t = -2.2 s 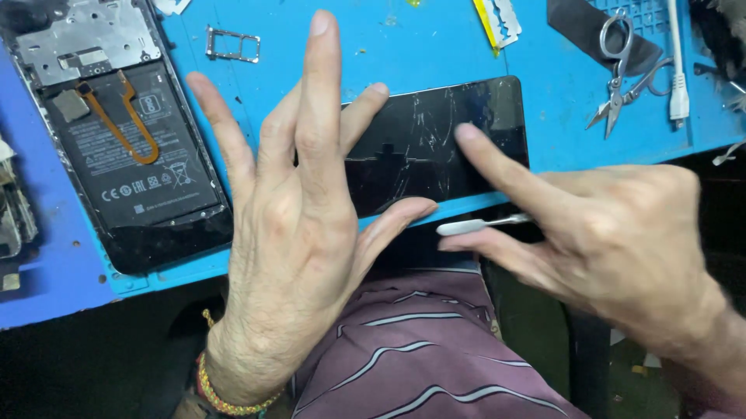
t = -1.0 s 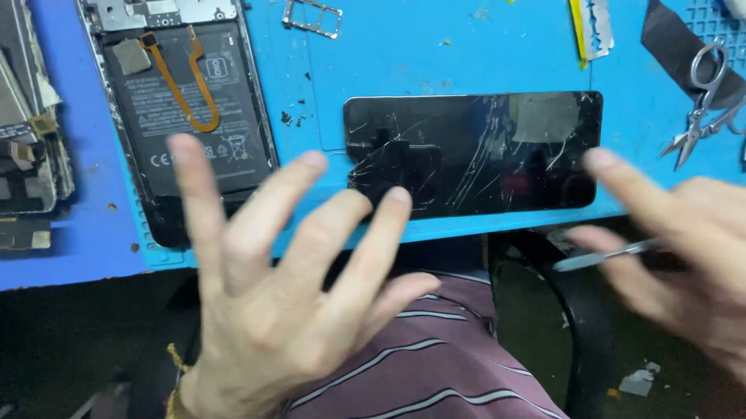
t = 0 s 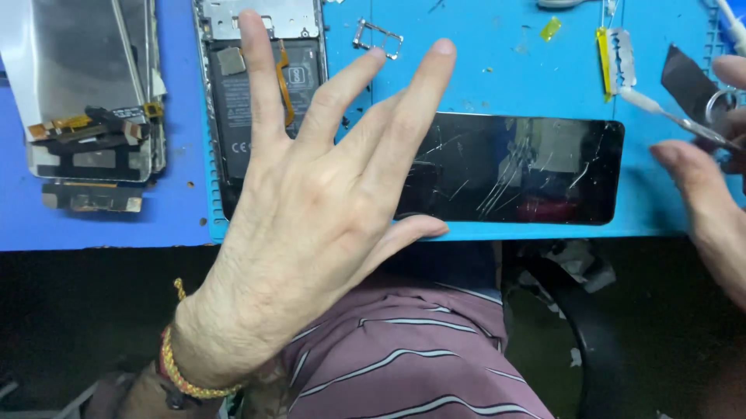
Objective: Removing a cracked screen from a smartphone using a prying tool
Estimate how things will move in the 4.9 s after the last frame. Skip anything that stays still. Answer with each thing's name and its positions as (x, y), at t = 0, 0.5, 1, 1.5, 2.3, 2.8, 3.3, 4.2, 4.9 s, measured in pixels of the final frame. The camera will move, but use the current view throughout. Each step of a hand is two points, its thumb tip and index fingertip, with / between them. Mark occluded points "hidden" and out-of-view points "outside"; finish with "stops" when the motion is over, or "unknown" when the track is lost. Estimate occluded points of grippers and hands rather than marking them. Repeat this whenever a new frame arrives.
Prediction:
cracked black phone screen: (499, 168) (523, 175) (550, 42) (542, 137) (549, 150) (565, 146) (566, 150) (570, 153) (570, 163)
metal prying tool: (697, 129) (730, 117) stops
left hand: (451, 224)/(439, 47) (434, 228)/(484, 78) outside (541, 41)/(555, 27) (544, 62)/(558, 57) (559, 71)/(563, 71) (560, 80)/(566, 81) (564, 85)/(564, 89) (558, 97)/(547, 126)
right hand: (662, 149)/(664, 120) (640, 121)/(661, 64) outside outside/(617, 9) outside outside outside/(617, 1) outside/(604, 12) outside/(572, 15)

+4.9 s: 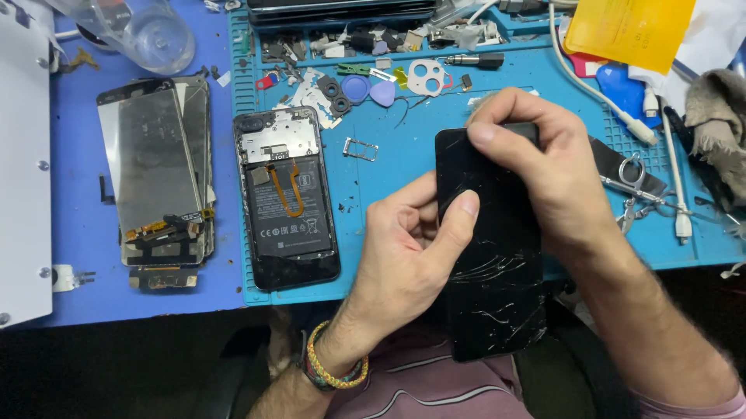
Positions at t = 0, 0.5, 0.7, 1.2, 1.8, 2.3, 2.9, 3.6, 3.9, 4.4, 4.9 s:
cracked black phone screen: (493, 240) (487, 244) (490, 248) (479, 240) (476, 235) (468, 229) (463, 226) (461, 223) (459, 224) (452, 225) (451, 227)
left hand: (473, 200)/(471, 217) (471, 205)/(474, 213) (476, 209)/(469, 228) (459, 199)/(467, 203) (450, 193)/(459, 196) (445, 194)/(458, 181) (437, 195)/(449, 183) (433, 196)/(440, 205) (428, 194)/(439, 195) (427, 197)/(438, 201) (422, 199)/(433, 208)
right hand: (478, 132)/(479, 144) (469, 147)/(474, 141) (450, 144)/(471, 148) (497, 135)/(484, 130) (482, 130)/(484, 131) (481, 157)/(477, 132) (475, 174)/(467, 138) (470, 159)/(478, 166) (465, 174)/(471, 170) (473, 148)/(482, 170) (456, 215)/(466, 185)

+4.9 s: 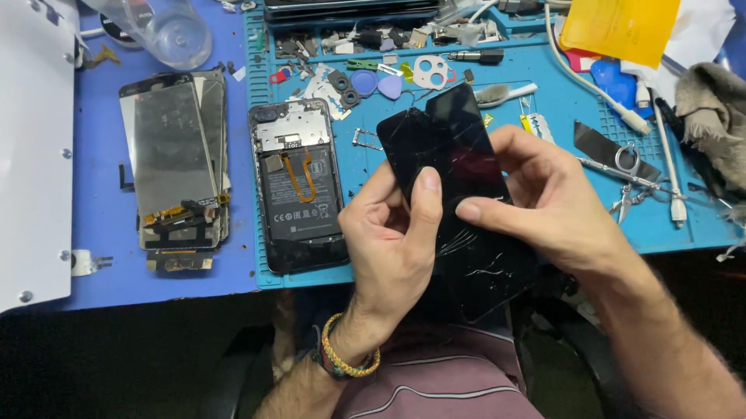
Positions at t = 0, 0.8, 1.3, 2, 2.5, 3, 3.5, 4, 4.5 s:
cracked black phone screen: (459, 204) (464, 209) (476, 180) (482, 180) (482, 183) (472, 199) (489, 184) (488, 188) (504, 199)
left hand: (432, 175)/(442, 185) (433, 172)/(446, 169) (412, 147)/(435, 120) (456, 106)/(462, 127) (414, 98)/(417, 157) (444, 103)/(447, 127) (476, 144)/(460, 132) (473, 166)/(472, 143) (462, 179)/(460, 211)
right hand: (463, 194)/(472, 167) (458, 186)/(456, 152) (490, 183)/(492, 176) (492, 185)/(500, 177) (495, 185)/(501, 173) (484, 201)/(495, 189) (500, 190)/(507, 175) (504, 181)/(503, 169) (493, 128)/(484, 133)

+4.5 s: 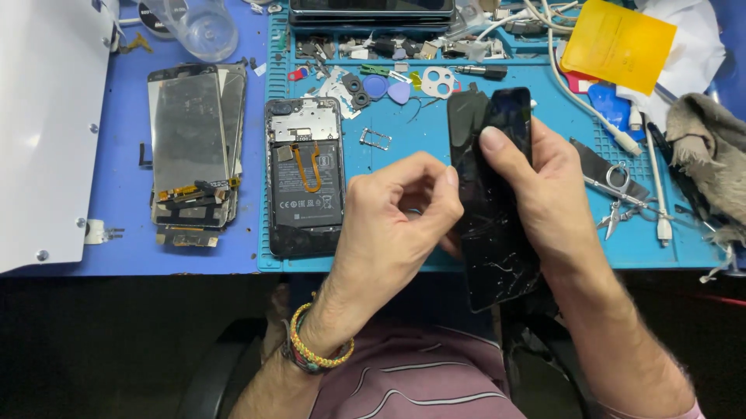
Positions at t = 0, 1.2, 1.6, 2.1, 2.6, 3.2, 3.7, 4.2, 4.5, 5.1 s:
cracked black phone screen: (494, 200) (471, 181) (476, 179) (482, 160) (463, 159) (454, 157) (450, 159) (454, 157) (462, 164) (502, 141)
left hand: (457, 177)/(453, 207) (432, 146)/(413, 187) (436, 147)/(423, 187) (426, 133)/(412, 190) (414, 131)/(396, 186) (408, 131)/(393, 186) (402, 132)/(390, 186) (405, 135)/(400, 187) (415, 139)/(411, 190) (467, 143)/(446, 179)
right hand: (489, 135)/(481, 140) (475, 168)/(468, 134) (468, 174)/(464, 136) (523, 141)/(524, 176) (493, 197)/(488, 175) (469, 184)/(475, 166) (450, 214)/(457, 152) (454, 175)/(446, 158) (453, 172)/(445, 155) (493, 156)/(495, 125)

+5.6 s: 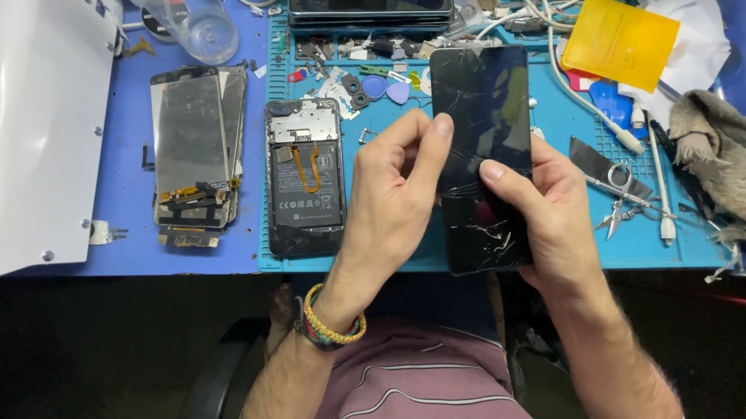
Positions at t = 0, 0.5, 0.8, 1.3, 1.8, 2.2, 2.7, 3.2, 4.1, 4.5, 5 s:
cracked black phone screen: (484, 161) (476, 162) (456, 154) (439, 154) (442, 147) (457, 148) (444, 137) (440, 137) (428, 129) (436, 137) (435, 145)
left hand: (447, 126)/(416, 171) (450, 121)/(422, 171) (421, 112)/(401, 166) (400, 110)/(376, 164) (409, 100)/(390, 154) (420, 103)/(401, 155) (403, 98)/(396, 145) (400, 97)/(397, 144) (388, 92)/(383, 143) (398, 94)/(399, 140) (398, 97)/(384, 146)
right hand: (483, 167)/(472, 135) (475, 174)/(471, 139) (464, 202)/(467, 169) (487, 186)/(496, 198) (474, 189)/(492, 194) (458, 204)/(452, 175) (452, 222)/(450, 189) (463, 192)/(456, 199) (458, 231)/(451, 189) (485, 211)/(485, 198) (488, 220)/(484, 203)

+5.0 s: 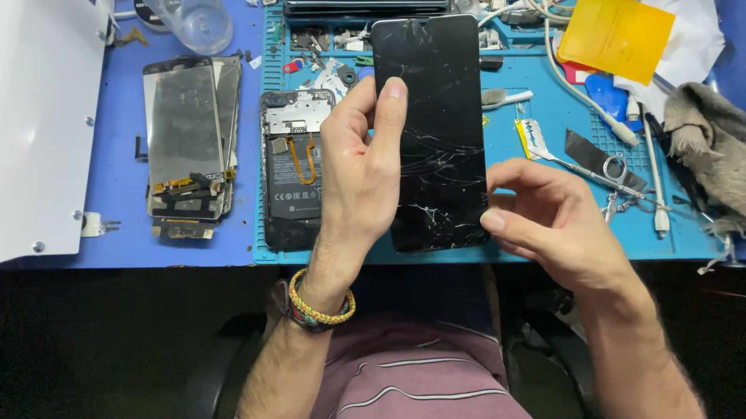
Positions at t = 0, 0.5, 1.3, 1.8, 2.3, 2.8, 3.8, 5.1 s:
cracked black phone screen: (434, 134) (418, 119) (401, 118) (405, 119) (390, 119) (378, 127) (367, 128) (370, 132)
left hand: (397, 84)/(382, 134) (376, 73)/(371, 126) (347, 100)/(343, 112) (332, 100)/(422, 44) (315, 120)/(416, 44) (308, 131)/(410, 46) (296, 150)/(385, 51) (302, 155)/(394, 59)
right hand: (486, 210)/(482, 194) (481, 214)/(489, 211) (484, 181)/(489, 206) (491, 192)/(484, 184) (489, 192)/(481, 184) (488, 162)/(488, 190) (475, 199)/(474, 177) (483, 177)/(472, 189)

